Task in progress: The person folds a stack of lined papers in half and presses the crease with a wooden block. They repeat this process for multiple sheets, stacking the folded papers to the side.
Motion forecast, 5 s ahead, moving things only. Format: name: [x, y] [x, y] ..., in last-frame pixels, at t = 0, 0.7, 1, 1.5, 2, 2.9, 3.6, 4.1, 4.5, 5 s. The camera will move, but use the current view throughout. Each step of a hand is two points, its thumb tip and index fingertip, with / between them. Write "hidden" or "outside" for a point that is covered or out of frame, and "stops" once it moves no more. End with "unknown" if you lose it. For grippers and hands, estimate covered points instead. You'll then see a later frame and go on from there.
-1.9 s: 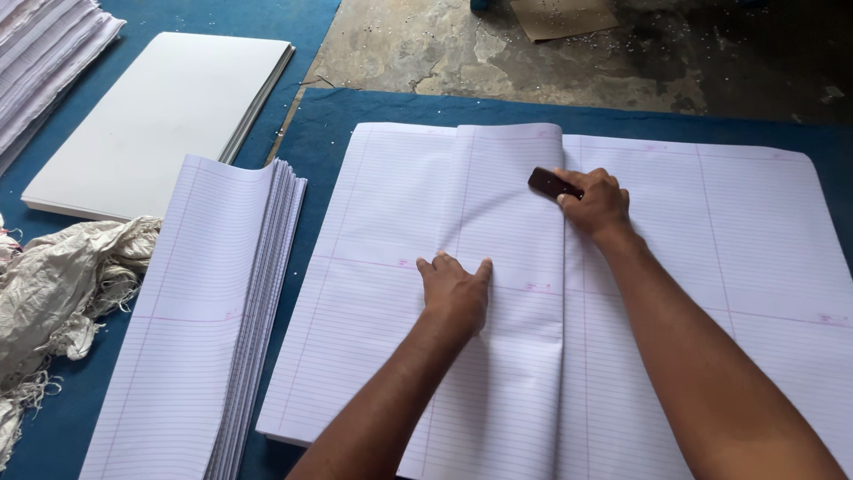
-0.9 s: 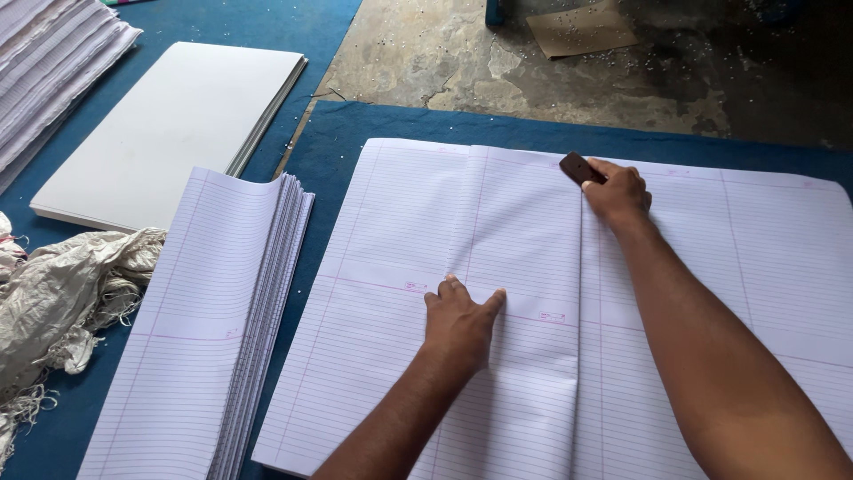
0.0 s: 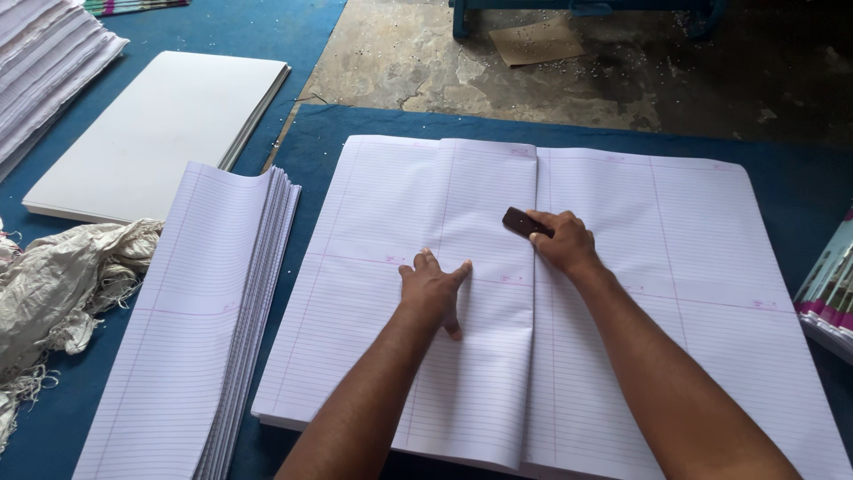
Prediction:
dark wooden block: [528, 225] [521, 267] [518, 282] [513, 321] [507, 401] [512, 455] [665, 354] [837, 374] [840, 420] [850, 430]
left hand: [456, 342]/[468, 262] [457, 336]/[452, 271] [453, 330]/[449, 277] [452, 331]/[447, 278] [451, 330]/[446, 279] [452, 332]/[448, 276] [451, 328]/[447, 275] [453, 329]/[449, 270] [454, 331]/[449, 271] [477, 323]/[479, 292]
right hand: [533, 239]/[530, 213] [529, 278]/[521, 251] [526, 292]/[517, 263] [522, 329]/[510, 302] [521, 403]/[497, 377] [531, 452]/[502, 432] [661, 360]/[649, 329] [837, 373]/[841, 350] [836, 414]/[848, 400] [813, 373]/[837, 379]

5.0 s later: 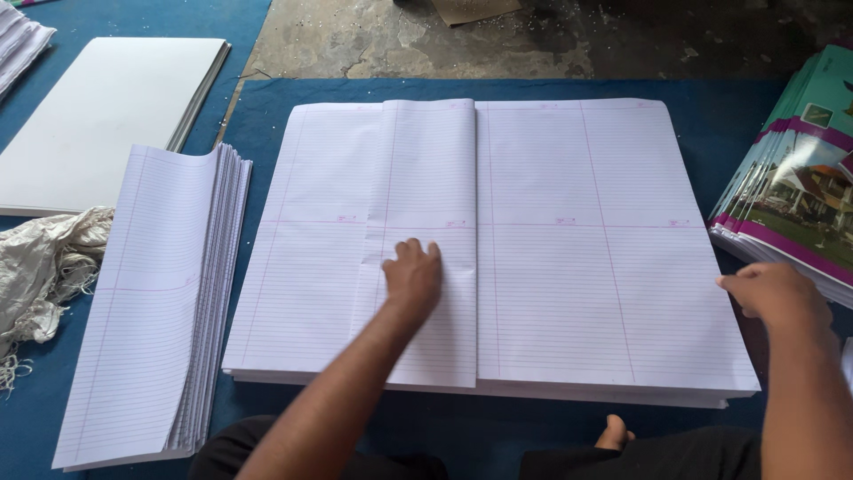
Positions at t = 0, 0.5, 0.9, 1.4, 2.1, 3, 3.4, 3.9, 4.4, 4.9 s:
narrow folded bundle of lined paper: [422, 236] [420, 238] [413, 234] [469, 210] [464, 233] [347, 222] [227, 239] [152, 286] [152, 296] [158, 302]
left hand: [429, 273]/[429, 245] [482, 276]/[455, 231] [457, 245]/[448, 230] [473, 187]/[471, 162] [424, 243]/[408, 225] [305, 226]/[285, 202] [180, 249]/[160, 225] [106, 304]/[91, 280] [107, 315]/[93, 291] [118, 319]/[103, 328]
right hand: [726, 285]/[746, 288] [627, 260]/[641, 254] [581, 267]/[591, 261] [549, 260]/[546, 271] [504, 292]/[510, 282] [357, 284]/[376, 253] [228, 305]/[253, 273] [151, 363]/[185, 321] [148, 375]/[183, 330] [131, 398]/[205, 358]

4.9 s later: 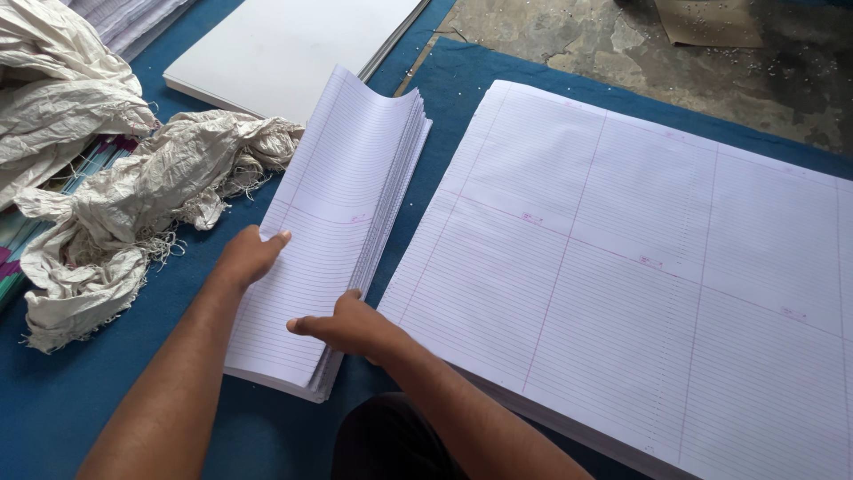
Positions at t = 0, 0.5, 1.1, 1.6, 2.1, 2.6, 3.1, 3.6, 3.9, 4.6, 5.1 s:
narrow folded bundle of lined paper: [315, 229] [319, 229] [335, 211] [335, 211] [335, 211] [335, 211] [335, 211] [335, 211] [335, 211] hidden hidden
wide bundle of lined sheets: [700, 283] [700, 283] [700, 283] [700, 283] [700, 283] [700, 283] [700, 283] [711, 283] [727, 282] [769, 294] [752, 284]
left hand: [285, 235]/[264, 237] [287, 224]/[259, 197] [476, 242]/[474, 225] [646, 296]/[642, 281] [774, 357]/[773, 345] outside outside outside outside outside outside
right hand: [296, 323]/[354, 304] [313, 309]/[353, 290] [528, 280]/[534, 274] [698, 326]/[699, 320] outside outside outside outside outside outside outside

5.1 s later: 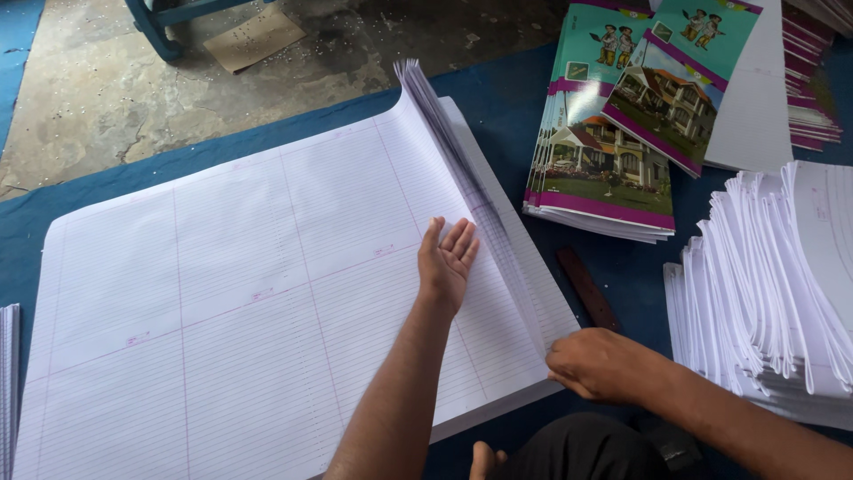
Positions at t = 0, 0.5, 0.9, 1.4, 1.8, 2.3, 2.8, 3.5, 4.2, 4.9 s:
left hand: [434, 222]/[441, 223] [418, 217]/[440, 216] [414, 212]/[438, 207] [469, 205]/[448, 203] [473, 208]/[451, 206] [473, 212]/[450, 201] [480, 210]/[474, 204] [481, 219]/[469, 206] [488, 217]/[484, 213] [475, 218]/[477, 227]
right hand: [549, 379]/[575, 379] [569, 368]/[590, 367] [572, 370]/[588, 367] [571, 370]/[587, 370] [569, 370]/[586, 371] [571, 370]/[590, 370] [570, 371]/[587, 369] [571, 371]/[587, 369] [572, 371]/[586, 369] [523, 287]/[558, 304]

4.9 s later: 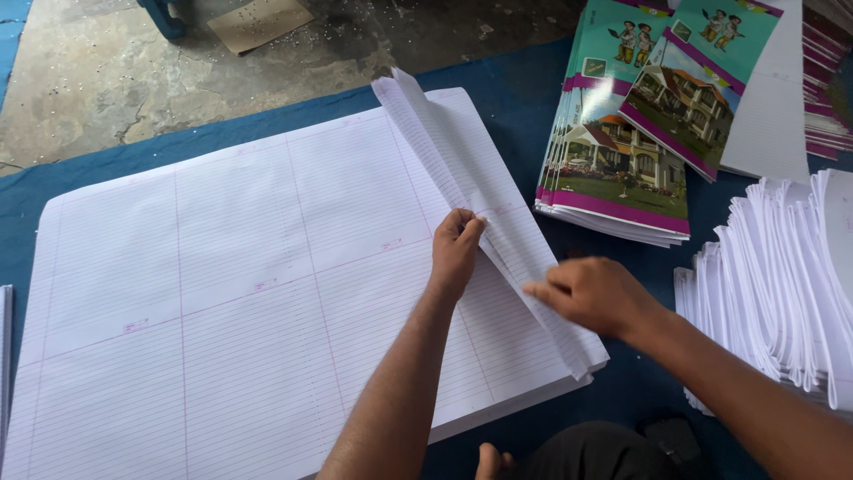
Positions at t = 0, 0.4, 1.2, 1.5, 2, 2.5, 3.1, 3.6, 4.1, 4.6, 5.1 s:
wide bundle of lined sheets: [316, 273] [315, 275] [313, 276] [311, 277] [307, 282] [374, 256] [257, 303] [199, 321] [172, 327] stops
left hand: [481, 219]/[483, 229] [479, 220]/[481, 229] [478, 212]/[470, 204] [497, 209]/[493, 227] [412, 229]/[413, 237] [282, 288]/[283, 295] [156, 343]/[154, 343] [69, 367]/[67, 370] [33, 377]/[34, 381] [31, 379]/[23, 385] [31, 379]/[34, 385]
right hand: [530, 293]/[564, 311] [510, 221]/[511, 226] [536, 231]/[541, 240] [516, 215]/[527, 230] [417, 244]/[427, 253] [372, 277]/[390, 229] [316, 311]/[338, 245] [273, 327]/[294, 256] [249, 335]/[272, 261] [250, 301]/[276, 251] [257, 296]/[282, 250]

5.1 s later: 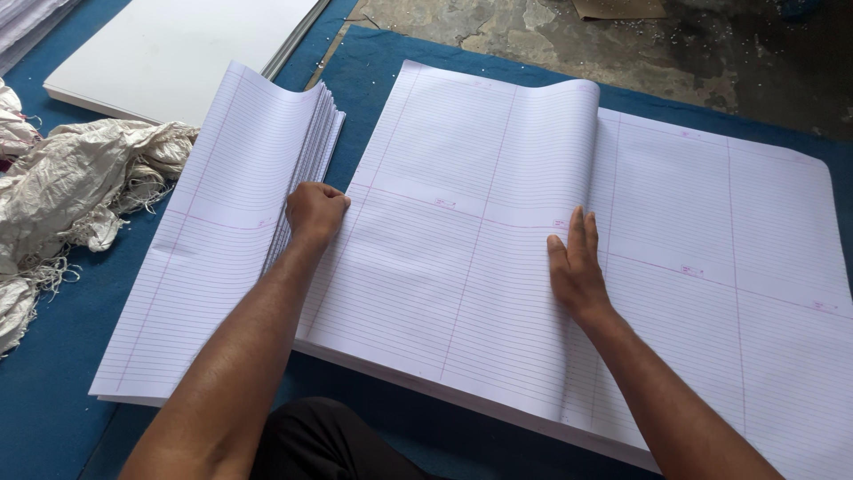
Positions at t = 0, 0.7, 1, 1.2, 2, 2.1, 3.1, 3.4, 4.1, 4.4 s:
dark wooden block: outside outside outside outside outside outside outside outside [753, 312] [570, 300]
left hand: [347, 199]/[344, 205] [375, 205]/[365, 206] [432, 246]/[397, 201] [428, 230]/[462, 195] [487, 276]/[468, 212] [483, 275]/[470, 207] [500, 282]/[495, 209] [501, 284]/[494, 209] [508, 284]/[499, 209] [509, 285]/[499, 212]
right hand: [552, 237]/[582, 210] [544, 249]/[569, 215] [545, 253]/[568, 218] [545, 250]/[567, 211] [803, 320]/[800, 320] [841, 345]/[838, 346] [852, 436]/outside [849, 444]/outside [757, 329]/[744, 284] [573, 314]/[556, 272]

